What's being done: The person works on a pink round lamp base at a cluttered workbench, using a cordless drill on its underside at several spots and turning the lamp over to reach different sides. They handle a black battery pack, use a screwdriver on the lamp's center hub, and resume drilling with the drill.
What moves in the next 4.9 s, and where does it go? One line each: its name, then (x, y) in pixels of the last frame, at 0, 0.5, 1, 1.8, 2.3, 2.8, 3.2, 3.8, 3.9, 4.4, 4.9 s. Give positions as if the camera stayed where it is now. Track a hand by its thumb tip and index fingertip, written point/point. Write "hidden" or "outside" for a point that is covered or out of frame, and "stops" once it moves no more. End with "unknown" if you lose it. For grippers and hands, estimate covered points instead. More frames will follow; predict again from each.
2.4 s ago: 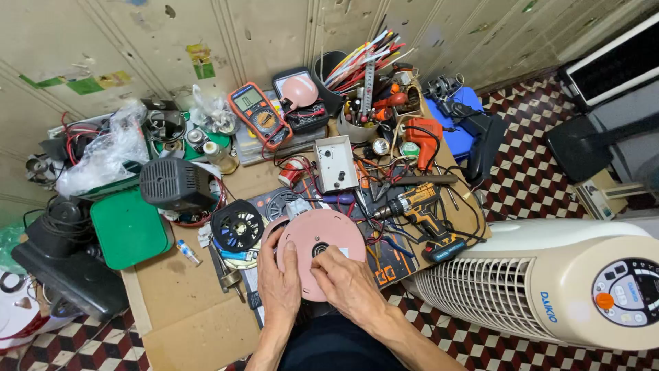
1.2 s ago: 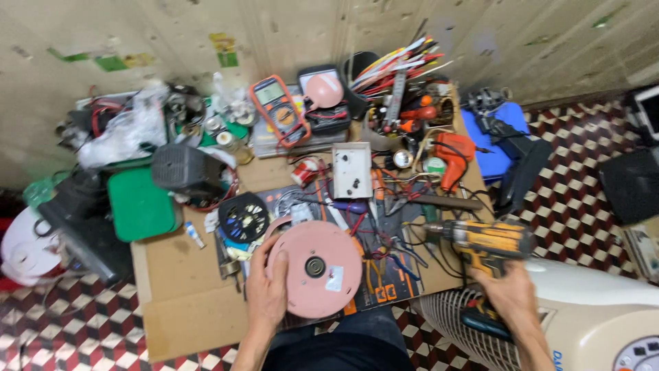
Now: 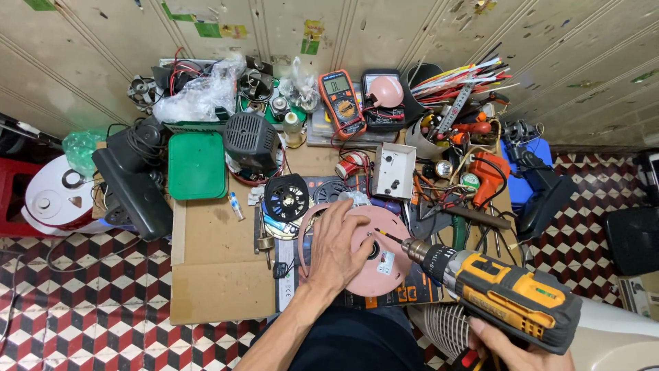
pink round-based lamp: (367, 249) (369, 250) (371, 251) (370, 250) (368, 251) (368, 250) (367, 250) (369, 248) (369, 249) (374, 241) (375, 239)
yellow and black cordless drill: (499, 294) (494, 293) (475, 265) (460, 241) (453, 241) (451, 242) (450, 241) (441, 231) (440, 234) (443, 218) (470, 229)
left hand: (370, 240)/(363, 220) (370, 242)/(367, 231) (372, 243)/(369, 233) (371, 243)/(369, 230) (369, 242)/(364, 216) (369, 242)/(364, 217) (369, 240)/(363, 216) (369, 240)/(364, 215) (367, 242)/(363, 215) (374, 257)/(322, 226) (363, 247)/(330, 214)
right hand: (477, 328)/(488, 294) (473, 322)/(481, 287) (472, 303)/(460, 277) (452, 273)/(450, 250) (457, 269)/(446, 232) (459, 263)/(415, 204) (465, 261)/(409, 202) (461, 243)/(400, 195) (469, 239)/(394, 192) (460, 224)/(393, 202) (485, 242)/(435, 195)

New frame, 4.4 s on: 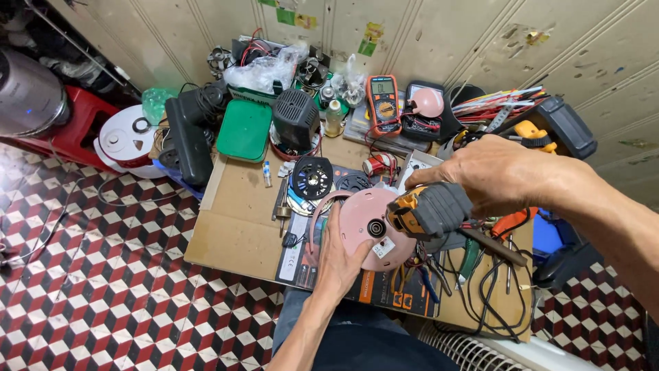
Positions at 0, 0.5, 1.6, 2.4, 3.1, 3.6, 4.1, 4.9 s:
yellow and black cordless drill: (441, 203) (466, 225) (460, 226) (456, 231) (460, 232) (455, 231) (434, 209) (429, 212)
left hand: (374, 243)/(333, 204) (366, 233)/(344, 196) (362, 229)/(345, 194) (362, 229)/(345, 194) (361, 230)/(344, 195) (360, 230)/(343, 195) (360, 230)/(345, 196) (363, 238)/(344, 195)
right hand: (457, 217)/(400, 185) (479, 242)/(441, 190) (462, 255)/(467, 238) (461, 258)/(469, 240) (464, 260)/(470, 243) (463, 259)/(466, 239) (436, 235)/(431, 211) (437, 231)/(428, 202)

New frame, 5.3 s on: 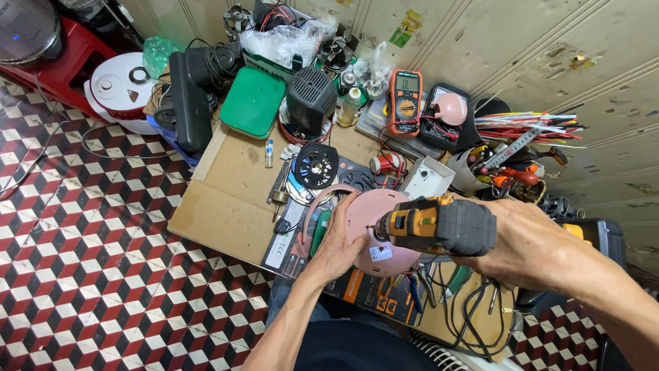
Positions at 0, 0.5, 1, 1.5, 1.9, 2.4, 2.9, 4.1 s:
yellow and black cordless drill: (445, 227) (444, 230) (441, 224) (440, 225) (438, 219) (431, 214) (434, 219) (441, 229)
left hand: (365, 240)/(354, 193) (366, 239)/(353, 193) (365, 239)/(353, 193) (365, 238)/(353, 192) (365, 238)/(353, 192) (365, 234)/(352, 190) (361, 235)/(350, 190) (370, 240)/(365, 218)
right hand: (450, 251)/(447, 219) (454, 246)/(430, 206) (441, 241)/(422, 204) (444, 243)/(427, 205) (449, 235)/(435, 206) (435, 244)/(442, 213) (412, 256)/(418, 194) (424, 254)/(423, 210)

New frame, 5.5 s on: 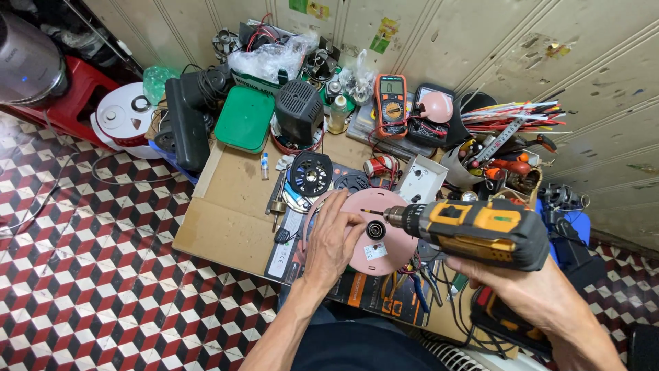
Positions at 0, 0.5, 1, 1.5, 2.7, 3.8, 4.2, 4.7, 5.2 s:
pink round-based lamp: (376, 231) (380, 232) (380, 232) (380, 232) (380, 232) (370, 260) (366, 269) (360, 274) (374, 237)
yellow and black cordless drill: (482, 239) (472, 260) (495, 275) (463, 277) (452, 266) stops
left hand: (362, 227)/(356, 220) (332, 225)/(330, 222) (335, 228)/(336, 217) (352, 246)/(353, 238) (437, 279)/(438, 268) (360, 265)/(347, 236) (354, 283)/(339, 249) (344, 289)/(329, 257) (365, 212)/(360, 198)
right hand: (453, 262)/(455, 237) (447, 267)/(446, 257) (479, 280)/(475, 260) (458, 272)/(449, 268) (429, 271)/(418, 269) (413, 271)/(402, 264) (406, 280)/(397, 275) (399, 285)/(389, 280) (411, 225)/(402, 219)

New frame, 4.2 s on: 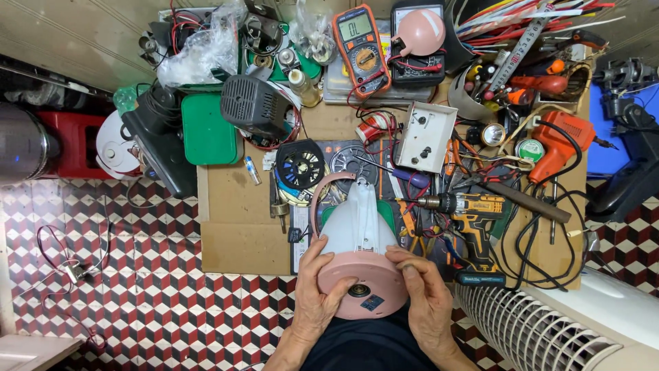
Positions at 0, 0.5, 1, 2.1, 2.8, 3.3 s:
pink round-based lamp: (359, 269) (355, 276) (359, 234) (331, 229) (347, 242) (351, 241)
left hand: (354, 281)/(328, 253) (347, 287)/(320, 262) (340, 212)/(334, 192) (317, 285)/(298, 189) (332, 250)/(311, 204) (331, 240)/(312, 206)
right hand: (408, 269)/(398, 263) (399, 278)/(388, 274) (402, 205)/(393, 197) (384, 203)/(376, 199) (430, 163)/(427, 164) (464, 139)/(460, 136)

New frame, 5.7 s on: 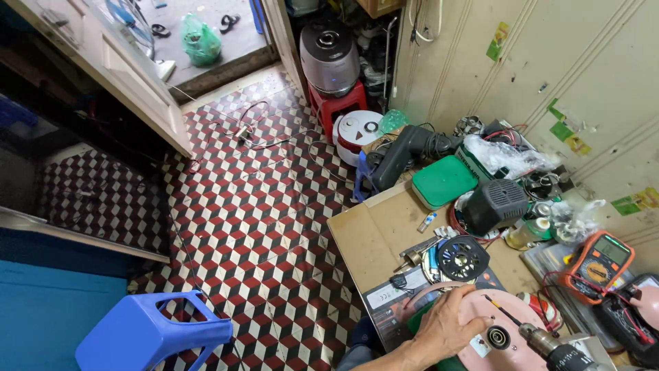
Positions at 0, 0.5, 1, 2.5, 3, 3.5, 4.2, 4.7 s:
pink round-based lamp: (498, 336) (495, 325) (489, 330) (475, 330) (475, 330) (473, 329) (476, 333) (476, 337)
yellow and black cordless drill: hidden hidden hidden (625, 361) (630, 361) (596, 362) outside outside
left hand: (487, 322)/(469, 285) (485, 313)/(470, 275) (477, 315)/(461, 280) (462, 308)/(452, 282) (461, 307)/(451, 282) (459, 307)/(450, 282) (461, 312)/(450, 287) (462, 313)/(450, 288)

